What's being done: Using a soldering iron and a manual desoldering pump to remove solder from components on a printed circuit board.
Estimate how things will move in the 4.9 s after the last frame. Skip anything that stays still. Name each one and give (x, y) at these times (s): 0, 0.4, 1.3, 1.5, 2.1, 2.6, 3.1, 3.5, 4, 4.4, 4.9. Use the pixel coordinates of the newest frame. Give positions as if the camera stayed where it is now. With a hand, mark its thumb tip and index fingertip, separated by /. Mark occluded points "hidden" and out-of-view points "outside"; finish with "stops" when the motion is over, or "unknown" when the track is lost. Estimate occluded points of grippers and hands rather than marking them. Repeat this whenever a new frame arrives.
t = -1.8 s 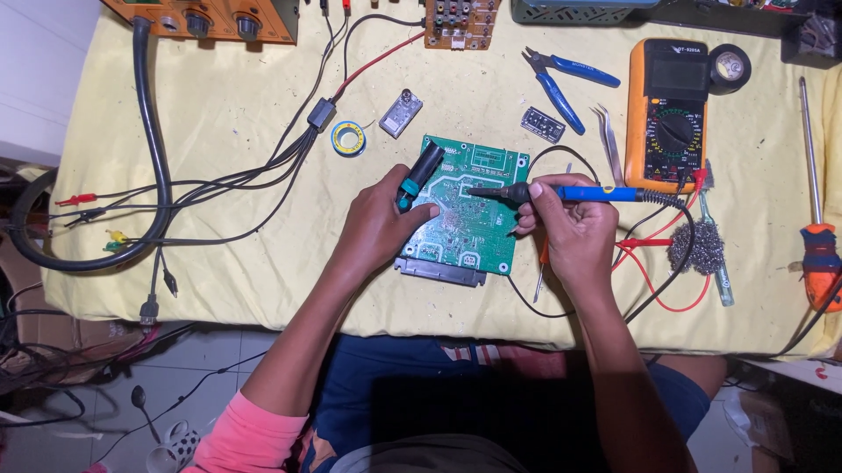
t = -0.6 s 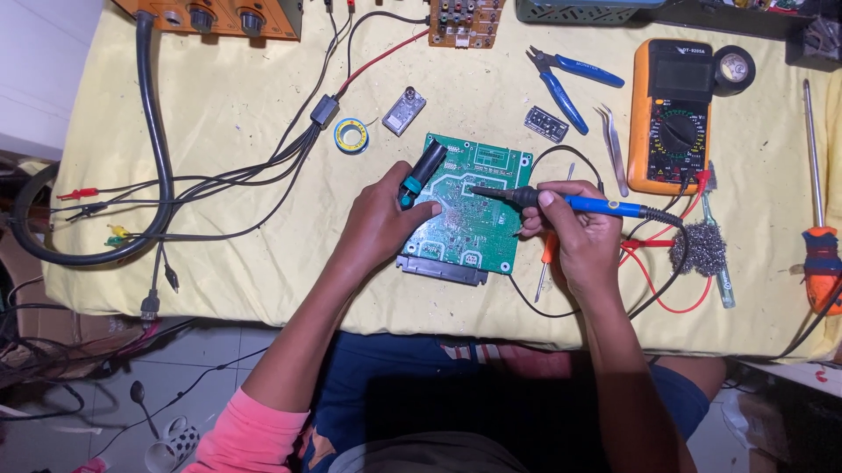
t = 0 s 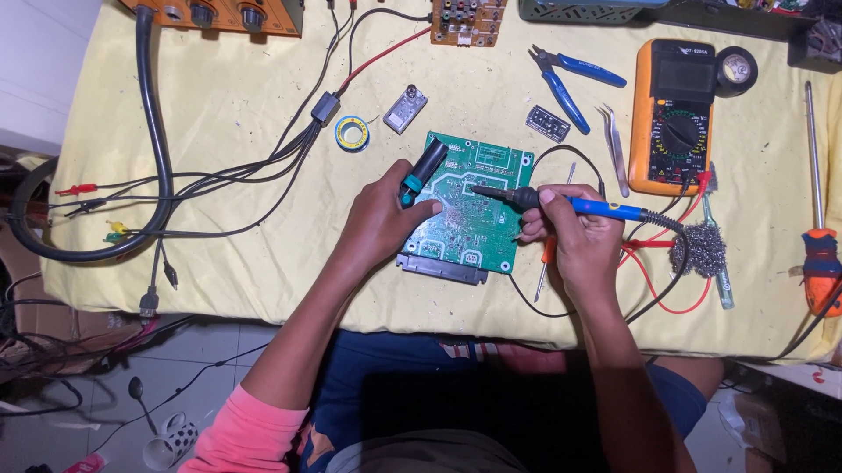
blue soldering iron: (563, 202) (562, 206) (552, 217) (552, 217) (550, 226) (549, 225) (548, 222) stops
black and teal desoldering pump: (407, 196) (406, 197) (406, 196) (406, 196) (407, 196) (407, 197) (351, 151) (395, 108) (412, 108) (415, 114) (458, 116)
left hand: (433, 207)/(416, 188) (437, 208)/(418, 191) (435, 209)/(417, 192) (434, 208)/(417, 189) (434, 209)/(417, 190) (435, 208)/(416, 193) (361, 124)/(356, 116) (395, 87)/(406, 79) (412, 87)/(424, 75) (414, 95)/(426, 84) (471, 109)/(477, 96)
right hand: (543, 192)/(538, 188) (539, 197)/(534, 189) (528, 211)/(524, 198) (527, 210)/(523, 197) (529, 217)/(526, 201) (527, 215)/(525, 201) (529, 213)/(526, 199) (528, 217)/(523, 204) (528, 213)/(526, 199) stops

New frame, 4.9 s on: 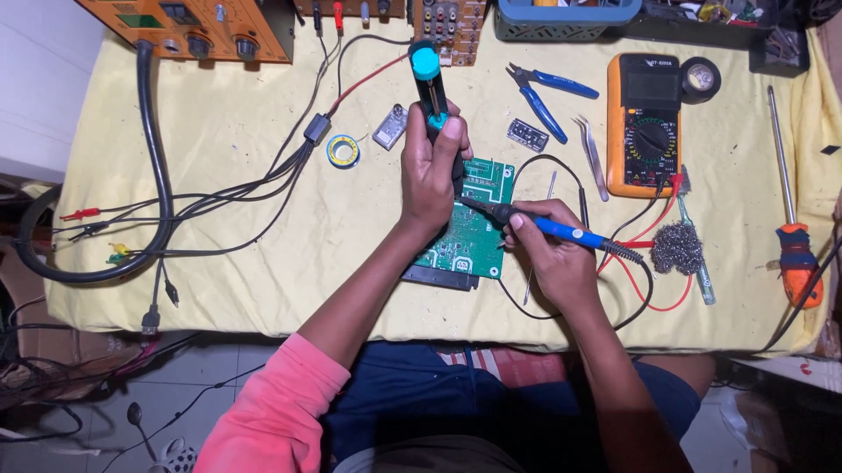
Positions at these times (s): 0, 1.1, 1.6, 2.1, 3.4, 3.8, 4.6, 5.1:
blue soldering iron: (537, 223) (628, 264) (635, 272) (541, 338) (637, 349) (673, 340) (684, 331) (631, 311)
black and teal desoldering pump: (439, 129) (375, 305) (353, 272) (360, 269) (398, 209) (394, 211) (396, 211) (405, 208)
green circuit board: (457, 219) (457, 219) (457, 219) (457, 219) (476, 218) (492, 219) (505, 222) (477, 217)
left hand: (451, 122)/(457, 110) (361, 287)/(390, 288) (312, 242)/(349, 246) (295, 240)/(333, 234) (443, 221)/(429, 199) (447, 220)/(432, 203) (452, 221)/(440, 202) (448, 203)/(431, 195)
right hand: (513, 217)/(512, 204) (621, 252)/(627, 225) (617, 270)/(633, 239) (474, 352)/(518, 347) (629, 358)/(638, 323) (656, 345)/(682, 322) (674, 338)/(695, 302) (625, 309)/(621, 282)

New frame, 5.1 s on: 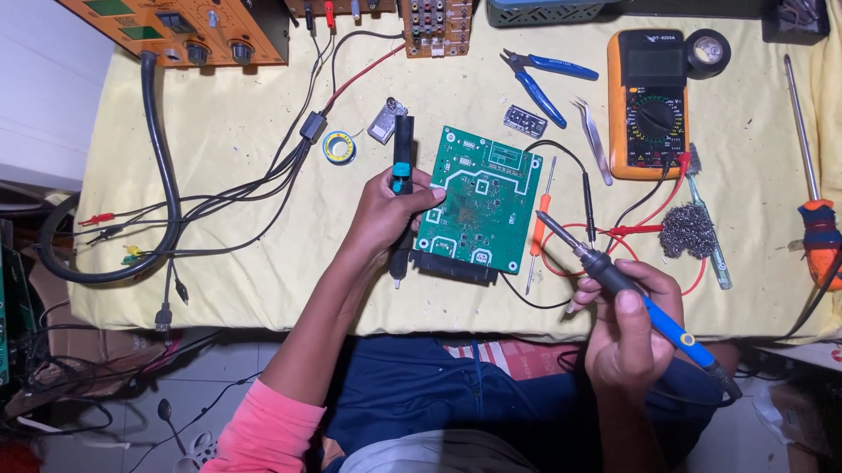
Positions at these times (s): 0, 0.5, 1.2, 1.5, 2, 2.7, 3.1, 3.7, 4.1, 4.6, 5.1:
blue soldering iron: (633, 296) (602, 254) (591, 244) (577, 235) (576, 233) (562, 226) stops
right hand: (625, 294)/(623, 266) (576, 236)/(584, 225) (569, 229)/(579, 221) (551, 224)/(560, 213) (550, 223)/(562, 214) (535, 215)/(544, 203) stops

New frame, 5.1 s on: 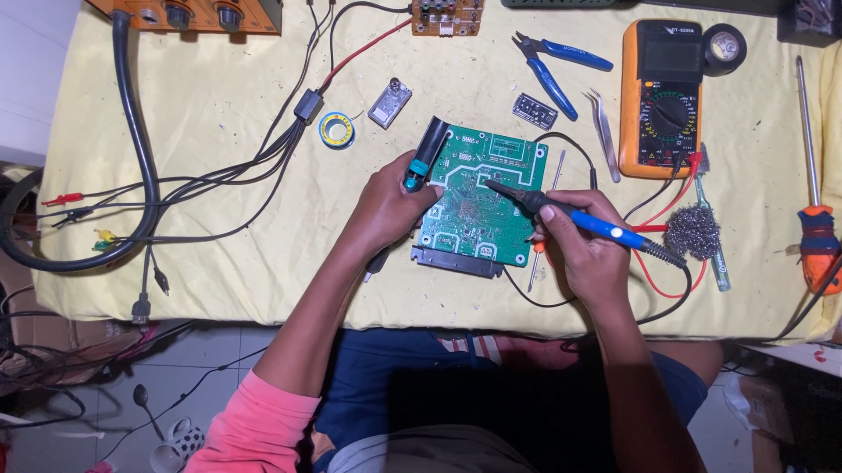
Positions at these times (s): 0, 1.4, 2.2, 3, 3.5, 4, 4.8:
left hand: (433, 190)/(437, 178) (426, 203)/(434, 181) (423, 210)/(434, 190) stops

